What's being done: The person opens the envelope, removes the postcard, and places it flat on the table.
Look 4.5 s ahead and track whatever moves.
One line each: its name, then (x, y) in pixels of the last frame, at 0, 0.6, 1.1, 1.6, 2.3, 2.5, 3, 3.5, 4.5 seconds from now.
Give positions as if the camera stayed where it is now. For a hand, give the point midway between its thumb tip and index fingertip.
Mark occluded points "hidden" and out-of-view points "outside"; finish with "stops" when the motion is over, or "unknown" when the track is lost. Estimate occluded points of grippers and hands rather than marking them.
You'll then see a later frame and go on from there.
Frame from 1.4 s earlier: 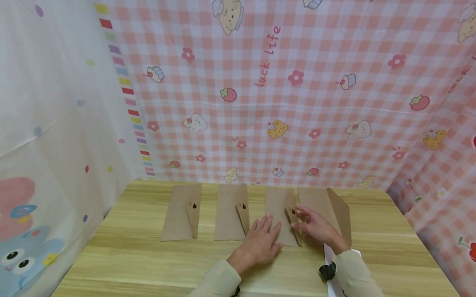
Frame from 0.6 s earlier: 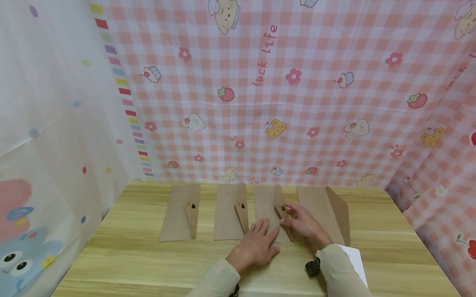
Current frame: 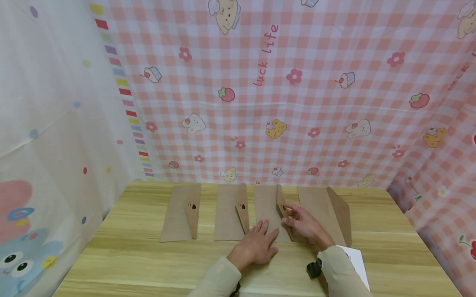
right hand: (280, 209) (282, 207) (282, 206) (285, 206) (293, 206) (295, 206) (293, 206) (289, 205) (285, 201)

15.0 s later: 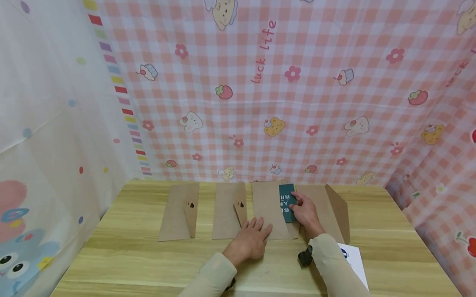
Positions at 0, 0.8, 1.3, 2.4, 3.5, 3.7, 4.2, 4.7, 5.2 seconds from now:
teal postcard with white characters: (284, 204) (286, 204) (288, 204) (295, 205) (301, 206) (301, 206) (302, 206) (303, 208) (305, 212)
right hand: (288, 197) (290, 197) (291, 197) (297, 198) (304, 198) (306, 198) (307, 199) (308, 200) (310, 204)

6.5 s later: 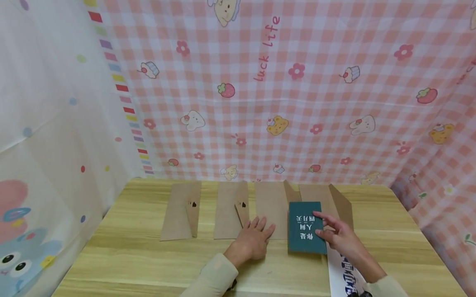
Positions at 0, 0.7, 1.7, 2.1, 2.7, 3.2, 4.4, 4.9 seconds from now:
teal postcard with white characters: (306, 227) (303, 239) (300, 257) (301, 262) (300, 269) stops
right hand: (310, 216) (305, 228) (304, 245) (303, 251) (301, 257) (300, 257) (297, 256) (295, 256)

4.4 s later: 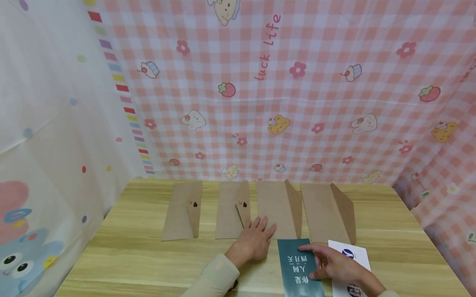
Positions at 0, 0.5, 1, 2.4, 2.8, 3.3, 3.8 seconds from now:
right hand: (299, 256) (297, 256) (297, 257) (297, 252) (294, 241) (289, 234) (283, 228)

